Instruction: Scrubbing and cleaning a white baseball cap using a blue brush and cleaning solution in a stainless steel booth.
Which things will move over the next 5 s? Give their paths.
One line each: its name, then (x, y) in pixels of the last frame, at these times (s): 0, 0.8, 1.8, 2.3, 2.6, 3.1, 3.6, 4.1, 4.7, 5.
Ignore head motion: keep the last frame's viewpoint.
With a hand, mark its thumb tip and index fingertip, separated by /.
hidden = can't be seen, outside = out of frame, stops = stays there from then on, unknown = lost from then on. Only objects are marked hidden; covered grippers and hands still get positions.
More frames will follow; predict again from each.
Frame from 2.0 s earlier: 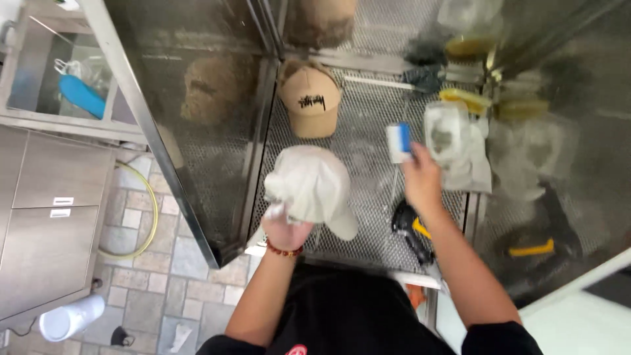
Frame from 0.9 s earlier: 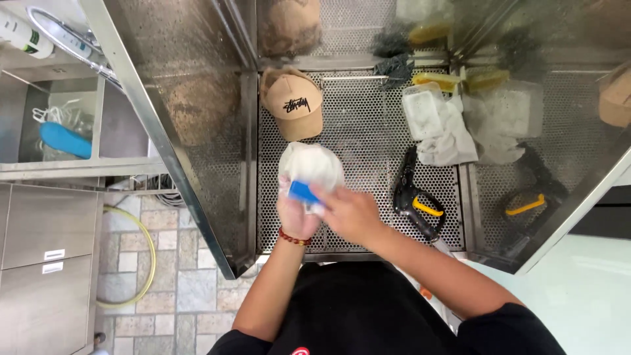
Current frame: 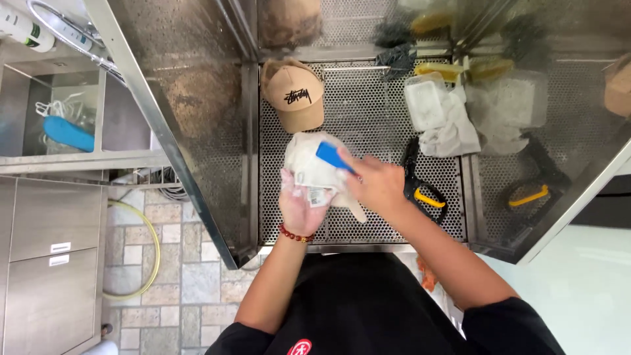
white baseball cap: (317, 169) (321, 168) (315, 162) (322, 156) (319, 158) (316, 162) (317, 154) (323, 159) (322, 164) (319, 179)
blue scrub brush with red handle: (332, 157) (341, 135) (326, 185) (322, 182) (339, 190) (371, 178) (342, 186) (331, 193) (322, 187) (353, 145)
left hand: (280, 170)/(308, 152) (286, 170)/(319, 152) (275, 167)/(312, 148) (288, 171)/(313, 152) (283, 168)/(312, 147) (278, 176)/(305, 152) (285, 161)/(312, 140) (285, 165)/(312, 142) (303, 190)/(321, 169) (298, 187)/(323, 167)
right hand: (333, 187)/(332, 163) (339, 171)/(338, 147) (337, 199)/(333, 179) (335, 197)/(332, 177) (342, 203)/(341, 182) (371, 195)/(375, 171) (349, 193)/(353, 172) (348, 192)/(351, 169) (342, 194)/(340, 165) (352, 168)/(359, 141)

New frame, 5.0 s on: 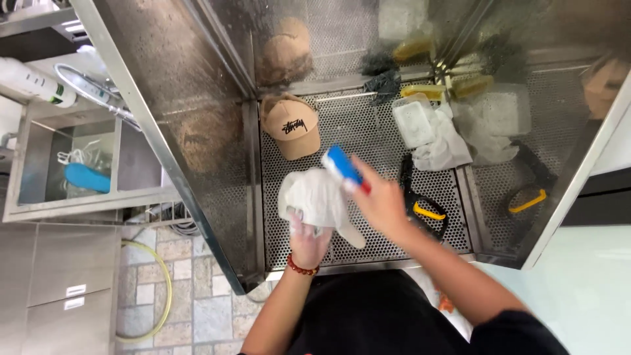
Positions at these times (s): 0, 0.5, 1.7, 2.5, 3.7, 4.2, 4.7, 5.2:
white baseball cap: (315, 200) (305, 192) (295, 204) (311, 214) (311, 209) (312, 209) (319, 209) (317, 205)
blue scrub brush with red handle: (344, 167) (330, 228) (311, 174) (330, 183) (332, 200) (341, 198) (331, 193) (328, 194)
left hand: (295, 209)/(319, 190) (287, 221)/(306, 214) (302, 213)/(302, 186) (312, 230)/(314, 209) (287, 211)/(317, 192) (288, 209)/(320, 192) (292, 209)/(318, 190) (290, 207)/(317, 188)
right hand: (344, 188)/(349, 163) (324, 230)/(332, 221) (316, 201)/(315, 175) (343, 195)/(334, 174) (334, 188)/(353, 185) (345, 183)/(365, 182) (336, 181)/(352, 181) (336, 179)/(351, 181)

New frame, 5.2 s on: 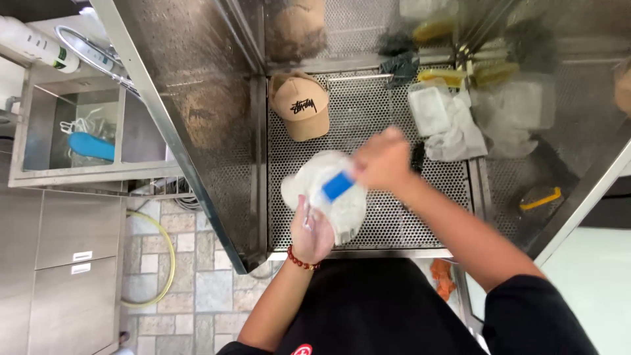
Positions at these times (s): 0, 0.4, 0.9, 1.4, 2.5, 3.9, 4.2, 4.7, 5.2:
white baseball cap: (326, 195) (316, 195) (325, 197) (336, 195) (299, 161) (327, 186) (329, 185) (318, 177) (326, 174)
blue scrub brush with red handle: (339, 184) (363, 164) (354, 158) (355, 171) (347, 192) (349, 170) (361, 179) (343, 184) (329, 188)
left hand: (299, 195)/(327, 177) (302, 210)/(317, 182) (324, 228)/(320, 211) (310, 220)/(328, 207) (281, 176)/(313, 155) (302, 192)/(331, 179) (302, 193)/(330, 183) (291, 198)/(314, 210) (292, 197)/(321, 205)
right hand: (348, 169)/(364, 172) (373, 144)/(387, 158) (359, 154)/(381, 161) (360, 165)/(379, 169) (357, 178)/(368, 193) (370, 151)/(381, 170) (371, 171)/(381, 179) (350, 204)/(350, 181) (350, 200)/(346, 178)

